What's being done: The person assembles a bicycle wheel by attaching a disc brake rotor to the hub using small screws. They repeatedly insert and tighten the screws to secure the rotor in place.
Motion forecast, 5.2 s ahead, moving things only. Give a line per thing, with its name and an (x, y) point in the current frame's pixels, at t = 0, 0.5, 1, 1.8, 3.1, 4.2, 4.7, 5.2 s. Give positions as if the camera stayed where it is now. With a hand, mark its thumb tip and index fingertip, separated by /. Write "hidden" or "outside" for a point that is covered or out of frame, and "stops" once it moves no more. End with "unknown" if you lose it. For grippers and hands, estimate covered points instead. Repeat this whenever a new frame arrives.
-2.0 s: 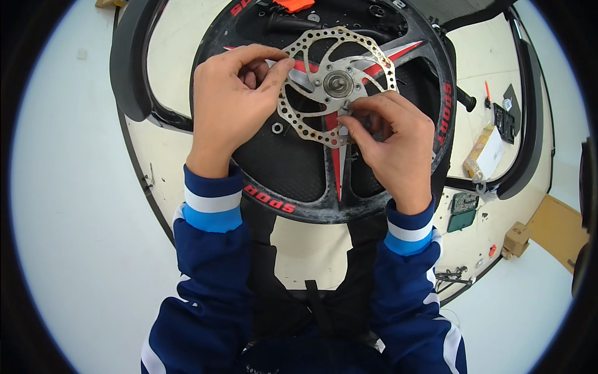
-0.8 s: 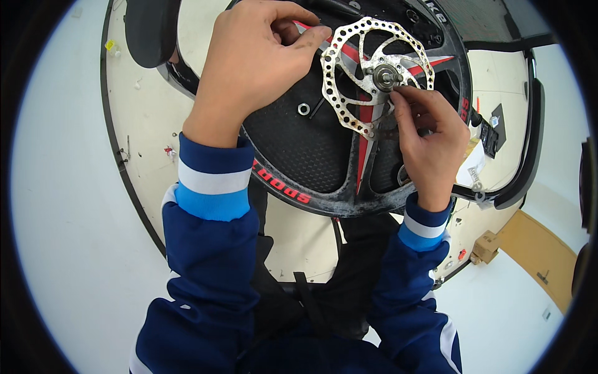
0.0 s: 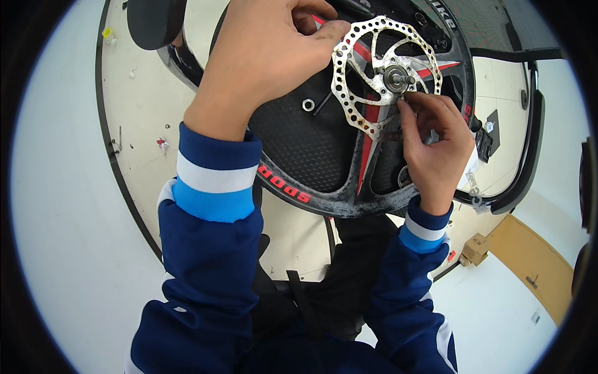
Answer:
left hand: (350, 26)/(331, 21) (339, 38)/(328, 27) (324, 36)/(310, 30) (305, 112)/(298, 105) (316, 12)/(338, 22) (313, 13)/(335, 21) (309, 8)/(335, 21) (307, 6)/(333, 19)
right hand: (407, 108)/(411, 99) (402, 106)/(412, 104) (439, 130)/(441, 128) (421, 145)/(423, 139) (408, 108)/(413, 97) (401, 105)/(405, 96) (403, 109)/(407, 98) (402, 102)/(409, 98)

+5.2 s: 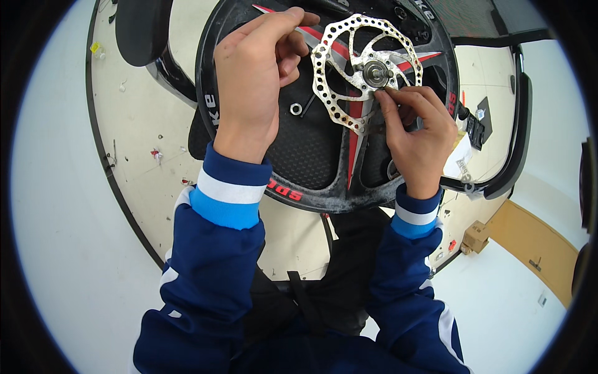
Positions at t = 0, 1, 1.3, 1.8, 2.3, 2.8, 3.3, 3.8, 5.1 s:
small silver screw: hidden hidden hidden hidden hidden (421, 136) (449, 92) (392, 82) (390, 80)
left hand: (283, 12)/(310, 22) (282, 13)/(309, 22) (282, 14)/(309, 23) (285, 12)/(307, 20) (287, 12)/(306, 21) (269, 7)/(287, 17) outside/(296, 5) outside outside
right hand: (385, 95)/(391, 91) (383, 99)/(393, 93) (381, 103)/(389, 90) (382, 158)/(383, 147) (367, 157)/(368, 149) (415, 142)/(418, 137) (443, 99)/(445, 88) (394, 94)/(397, 81) (392, 88)/(403, 83)

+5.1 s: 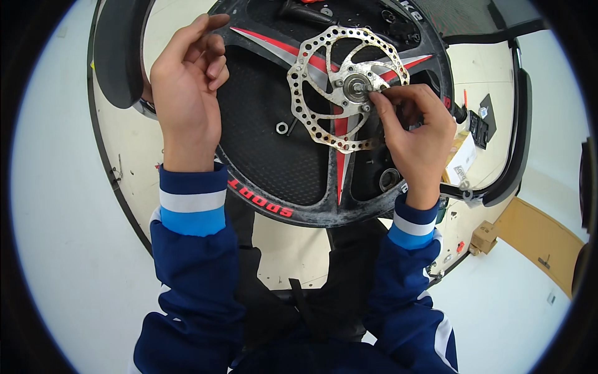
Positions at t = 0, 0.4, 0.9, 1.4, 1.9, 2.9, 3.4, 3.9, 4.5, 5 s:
small silver screw: (370, 162) (370, 162) (370, 162) (370, 162) (370, 162) (362, 151) (377, 65) (371, 72) stops
left hand: (196, 22)/(224, 20) (195, 23)/(225, 19) (198, 22)/(228, 18) (195, 21)/(225, 18) (198, 19)/(226, 16) (245, 8)/(266, 13) (252, 16)/(278, 23) (239, 11)/(269, 15) (240, 17)/(276, 18) unknown
right hand: (380, 99)/(390, 93) (380, 101)/(386, 89) (386, 102)/(386, 89) (384, 101)/(389, 91) (385, 163)/(387, 152) (368, 154)/(367, 144) (387, 78)/(389, 68) (379, 80)/(381, 70) (381, 82)/(378, 71) (379, 82)/(383, 73)

